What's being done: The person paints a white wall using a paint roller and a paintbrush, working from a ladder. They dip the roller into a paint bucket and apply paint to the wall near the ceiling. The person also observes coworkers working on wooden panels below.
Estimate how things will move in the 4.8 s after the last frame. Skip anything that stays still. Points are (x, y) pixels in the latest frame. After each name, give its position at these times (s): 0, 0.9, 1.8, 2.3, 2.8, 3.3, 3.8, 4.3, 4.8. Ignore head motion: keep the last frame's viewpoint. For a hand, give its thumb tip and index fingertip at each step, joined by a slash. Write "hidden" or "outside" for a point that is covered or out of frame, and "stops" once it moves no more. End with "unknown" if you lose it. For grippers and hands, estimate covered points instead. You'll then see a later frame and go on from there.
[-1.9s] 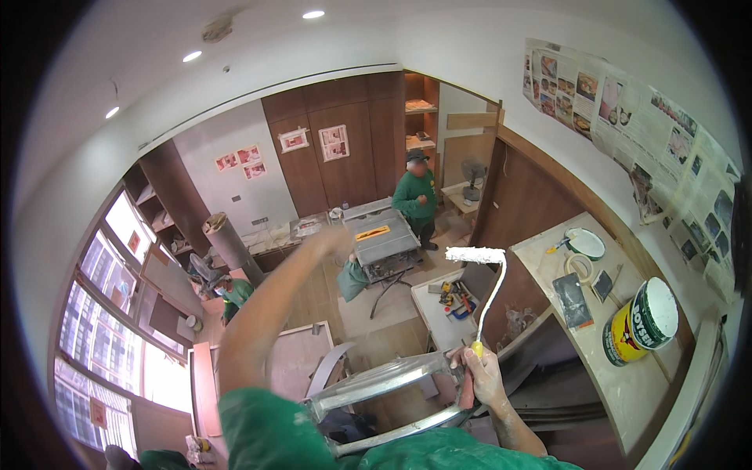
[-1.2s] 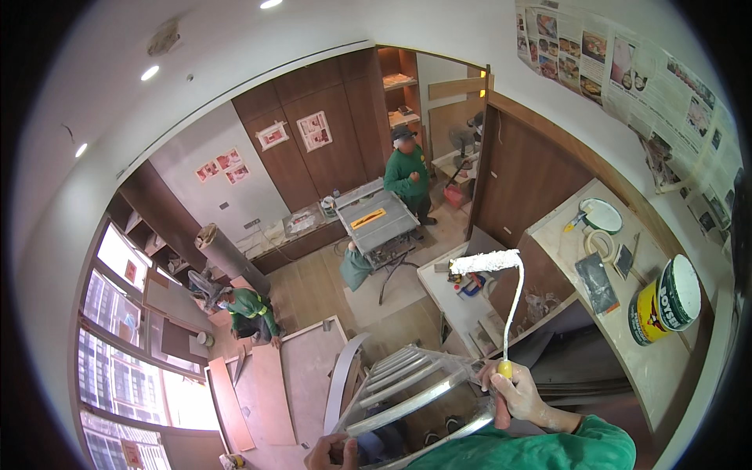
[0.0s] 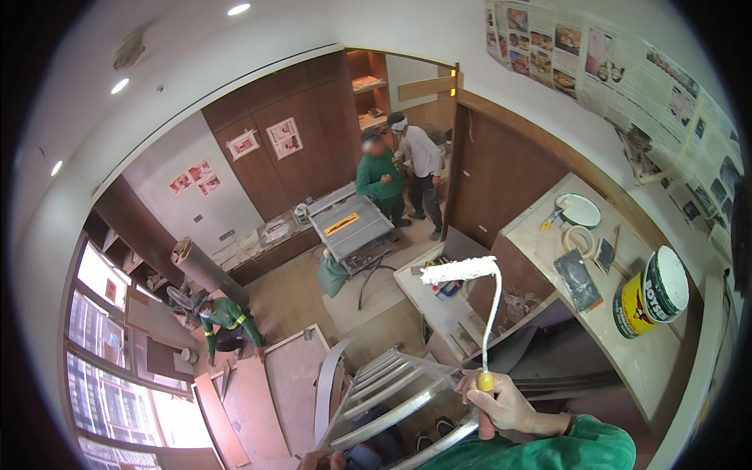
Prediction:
small paint roller with yellow handle: (496, 301) (499, 298) (487, 295) (456, 307) (451, 322) (448, 326) (437, 326) (439, 320) (434, 314)
left hand: (340, 456)/(332, 455) (339, 460)/(332, 455) (359, 465)/(347, 458) (309, 469)/outside outside outside outside outside (199, 411)/(183, 398)
right hand: (469, 393)/(471, 399) (475, 384)/(476, 394) (459, 380)/(462, 388) (445, 401)/(447, 400) (442, 403)/(445, 400) (440, 408)/(444, 405) (438, 410)/(443, 406) (444, 406)/(454, 406) (434, 397)/(444, 401)

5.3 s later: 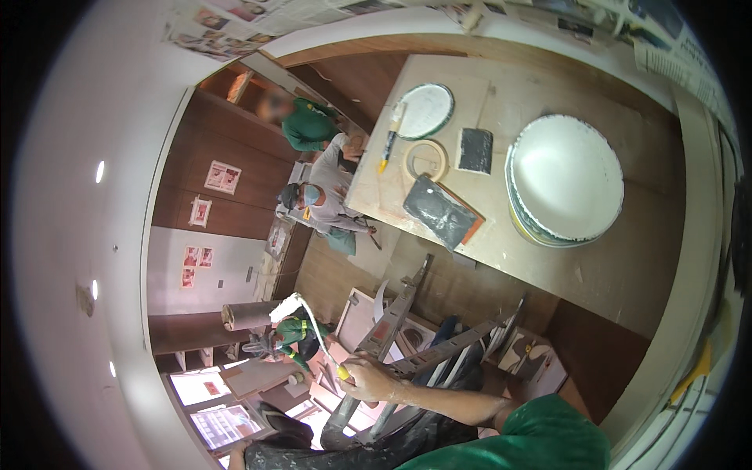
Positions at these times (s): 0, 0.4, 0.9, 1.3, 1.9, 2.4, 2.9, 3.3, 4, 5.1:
small paint roller with yellow handle: (314, 323) (319, 315) (338, 308) (419, 286) (625, 212) (607, 197) (617, 196) (607, 197) (597, 233) (658, 234)
left hand: (251, 433)/(252, 428) (248, 410)/(253, 404) (289, 368)/(279, 357) (309, 328)/(299, 312) (443, 294)/(439, 274) (440, 283)/(437, 264) (440, 283)/(435, 262) (442, 283)/(438, 262) (453, 266)/(451, 251) (491, 184)/(481, 166)
right hand: (339, 378)/(350, 377) (340, 374)/(352, 372) (351, 370)/(360, 369) (402, 346)/(412, 338) (636, 323)/(647, 283) (630, 228)/(621, 214) (632, 230)/(620, 211) (624, 230)/(612, 206) (564, 304)/(572, 314) (592, 312)/(593, 309)

